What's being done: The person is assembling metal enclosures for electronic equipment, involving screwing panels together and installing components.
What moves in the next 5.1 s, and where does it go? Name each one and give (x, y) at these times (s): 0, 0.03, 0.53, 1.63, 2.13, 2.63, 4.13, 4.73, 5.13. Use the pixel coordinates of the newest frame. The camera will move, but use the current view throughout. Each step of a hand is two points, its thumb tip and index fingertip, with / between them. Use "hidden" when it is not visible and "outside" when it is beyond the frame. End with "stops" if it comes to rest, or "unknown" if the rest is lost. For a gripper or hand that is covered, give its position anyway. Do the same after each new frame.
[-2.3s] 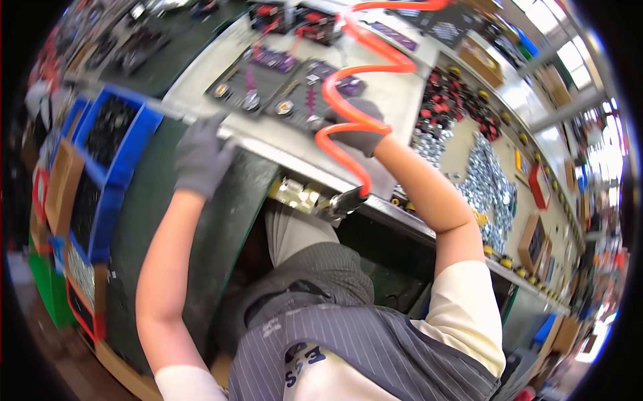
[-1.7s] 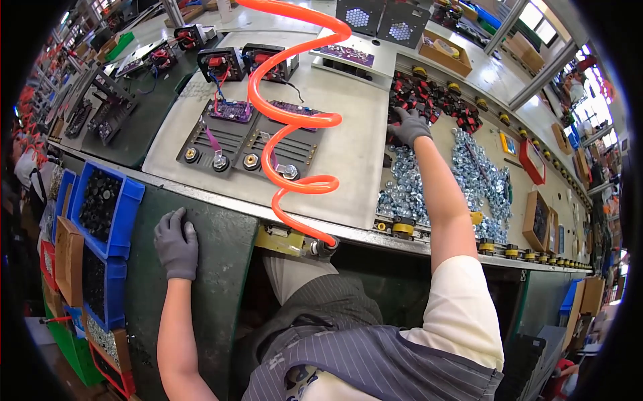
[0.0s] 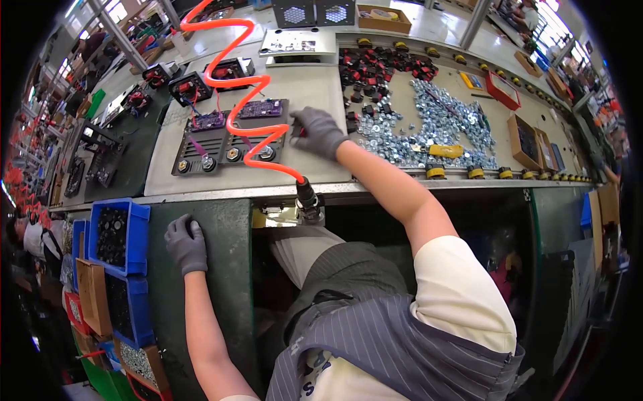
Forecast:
gray vented metal enclosure: hidden hidden hidden (560, 260) (551, 198) (480, 107) (211, 337) (224, 312) (223, 314)
gray vented metal enclosure: hidden hidden hidden (562, 262) (555, 199) (490, 104) (194, 260) (210, 264) (211, 268)
left hand: (198, 223)/(191, 214) (200, 222)/(192, 213) (243, 205)/(227, 168) (230, 208)/(220, 172) (243, 207)/(229, 169) (235, 195)/(219, 177) (270, 311)/(266, 310) (278, 333)/(237, 323) (283, 337)/(249, 316)
right hand: (299, 134)/(302, 108) (295, 145)/(296, 115) (547, 187)/(560, 180) (579, 266)/(580, 267) (565, 202)/(565, 203) (529, 185)/(539, 159) (216, 270)/(194, 259) (223, 240)/(213, 219) (143, 250)/(131, 231)

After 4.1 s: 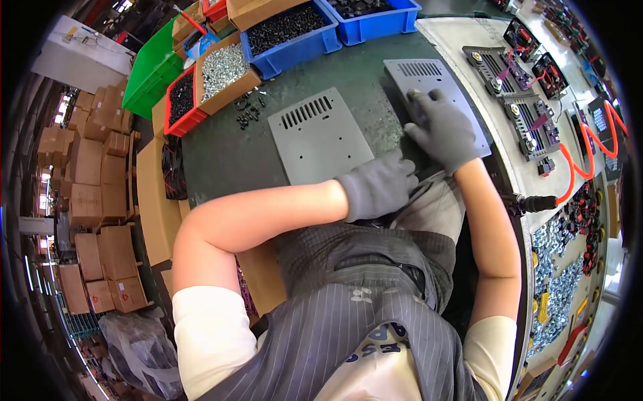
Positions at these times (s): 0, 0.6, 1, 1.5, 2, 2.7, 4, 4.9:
gray vented metal enclosure: (321, 140) (359, 146) stops
gray vented metal enclosure: (434, 100) (423, 118) stops
left hand: (399, 200)/(394, 195) (368, 215)/(361, 167) (373, 224)/(379, 178) (363, 200)/(386, 179) (363, 200)/(384, 182) (364, 197)/(385, 180) (375, 218)/(383, 167) (361, 133)/(360, 117)
right hand: (419, 125)/(417, 97) (446, 122)/(458, 105) (386, 33)/(394, 15) (353, 30)/(366, 8) (366, 30)/(366, 19) (370, 32)/(366, 16) (386, 95)/(376, 82) (410, 147)/(421, 108)

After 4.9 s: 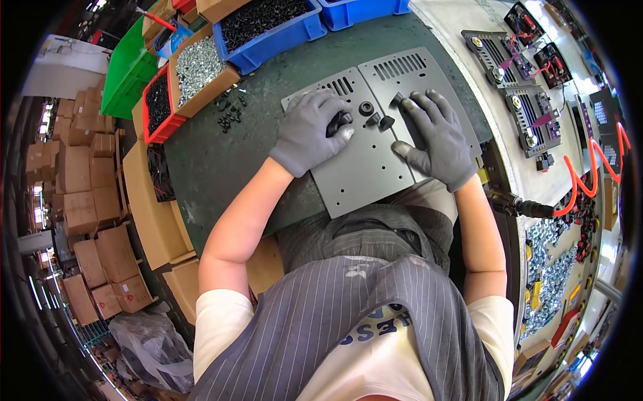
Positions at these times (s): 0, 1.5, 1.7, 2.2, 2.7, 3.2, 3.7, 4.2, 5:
pneumatic screwdriver with orange hose: (510, 205) (510, 205) (510, 205) (510, 205) (510, 205) (510, 205) (506, 196) (559, 114) (512, 64)
round black rubber foot: hidden hidden hidden hidden hidden hidden (324, 108) (319, 121) (319, 121)
round black rubber foot: (387, 122) (387, 122) (387, 122) (392, 116) (411, 121) stops
left hand: (350, 130)/(347, 112) (339, 102)/(335, 94) (341, 114)/(342, 99) (368, 161)/(375, 138) (386, 96)/(385, 84) (365, 112)/(361, 92) (322, 106)/(315, 81) (278, 143)/(271, 117) (282, 142)/(277, 120)
right hand: (402, 144)/(414, 101) (418, 98)/(415, 88) (416, 115)/(409, 105) (402, 119)/(403, 101) (427, 117)/(429, 100) (485, 229)/(488, 227) (490, 208)/(505, 192) (541, 101)/(563, 87) (497, 88)/(504, 68)

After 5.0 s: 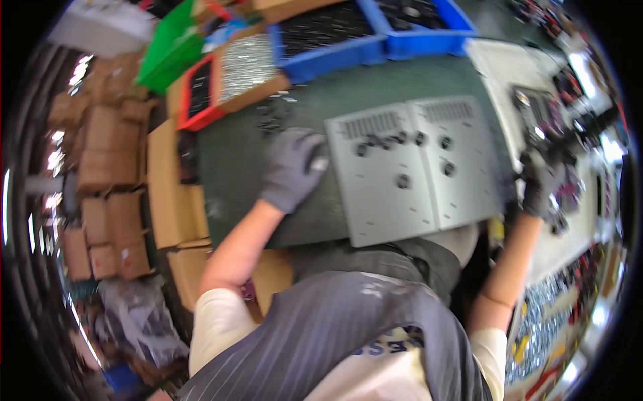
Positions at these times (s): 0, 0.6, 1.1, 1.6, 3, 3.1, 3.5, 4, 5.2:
pneumatic screwdriver with orange hose: (558, 150) (550, 175) (556, 183) (576, 190) (527, 255) (525, 258) (506, 202) (445, 86) (433, 76)
handful of silver screws: hidden hidden (262, 63) (248, 66) (394, 223) (394, 224) (353, 203) hidden (312, 134)
round black rubber foot: (363, 149) (363, 149) (363, 149) (363, 149) (363, 149) (363, 149) (363, 149) (335, 127) (342, 133)
left hand: (321, 161)/(321, 139) (266, 76)/(260, 65) (279, 72)/(272, 68) (246, 55)/(252, 56) (404, 198)/(426, 201) (404, 200)/(427, 203) (367, 174)/(389, 190) (342, 138)/(338, 120) (319, 117)/(331, 112)
right hand: (533, 151)/(544, 131) (544, 163)/(559, 151) (550, 170)/(563, 160) (541, 171)/(559, 160) (491, 259)/(537, 171) (490, 266)/(536, 174) (533, 188)/(524, 130) (425, 94)/(423, 57) (385, 94)/(382, 35)

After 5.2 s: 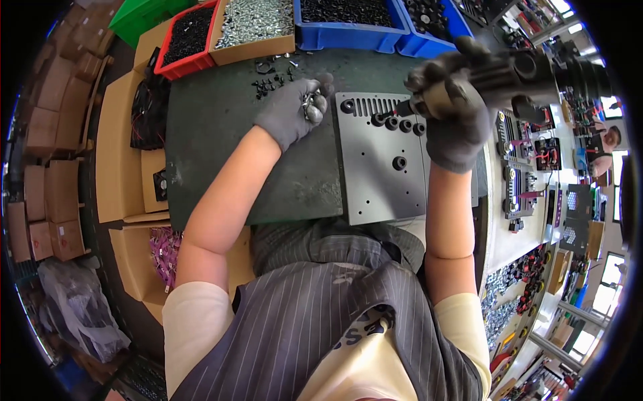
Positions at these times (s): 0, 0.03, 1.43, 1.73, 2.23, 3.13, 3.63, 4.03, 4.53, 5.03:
pneumatic screwdriver with orange hose: (487, 84) (490, 91) (522, 205) (523, 203) (513, 139) (457, 64) (524, 154) (530, 190) (526, 146) (490, 74)
handful of silver screws: (310, 101) (313, 104) (378, 178) (386, 183) (378, 171) (365, 149) (370, 158) (387, 179) hidden hidden
round black rubber foot: (406, 125) (406, 125) (406, 125) (406, 125) (404, 121) (407, 107) stops
round black rubber foot: (419, 129) (419, 129) (419, 129) (419, 129) (419, 129) (419, 129) (419, 129) (419, 129) (419, 129) (424, 109)
left hand: (325, 85)/(335, 84) (324, 88)/(336, 85) (397, 148)/(413, 153) (409, 153)/(424, 162) (402, 127)/(398, 111) (386, 125)/(395, 127) (383, 134)/(398, 134) (405, 154)/(423, 161) (418, 135)/(416, 118) (424, 117)/(417, 106)
right hand: (454, 82)/(455, 36) (460, 92)/(465, 45) (513, 211)/(536, 172) (523, 210)/(534, 173) (506, 135)/(506, 110) (429, 66)/(434, 53) (512, 153)/(523, 115) (521, 198)/(534, 159) (523, 139)/(522, 118) (468, 69)/(472, 61)

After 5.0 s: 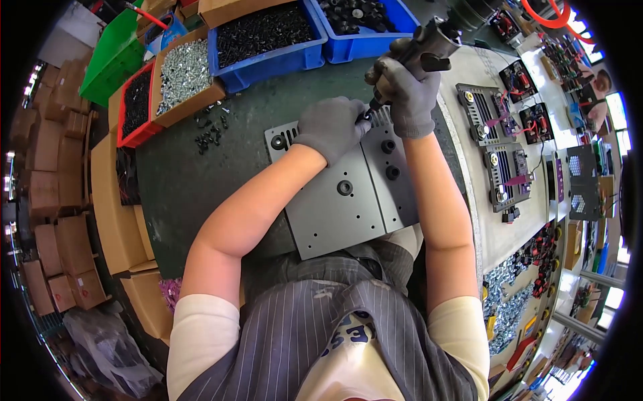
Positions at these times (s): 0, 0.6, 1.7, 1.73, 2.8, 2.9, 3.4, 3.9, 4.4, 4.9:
pneumatic screwdriver with orange hose: (422, 55) (403, 52) (495, 249) (496, 248) (486, 71) (477, 62) (462, 56) (516, 199) (515, 243) (536, 225)
handful of silver screws: hidden (295, 177) (359, 210) (361, 210) hidden hidden (356, 131) (363, 194) hidden hidden
round black rubber foot: (388, 146) (388, 146) (388, 146) (388, 146) (413, 111) stops
round black rubber foot: (392, 172) (392, 172) (392, 172) (392, 172) (392, 172) (392, 172) (392, 172) (392, 172) (392, 172) (424, 182)
left hand: (369, 125)/(361, 113) (306, 147)/(324, 143) (361, 174)/(385, 182) (363, 175)/(388, 182) (417, 115)/(413, 104) (417, 114)/(413, 103) (369, 103)/(382, 105) (373, 152)/(369, 191) (406, 198)/(389, 231) (421, 187)/(420, 171)
right hand: (390, 59)/(397, 47) (375, 62)/(376, 45) (476, 256)/(507, 216) (479, 252)/(509, 214) (463, 67)/(465, 58) (450, 63)/(454, 55) (438, 59)/(440, 46) (528, 215)/(533, 145) (522, 256)/(541, 203) (529, 223)/(536, 193)

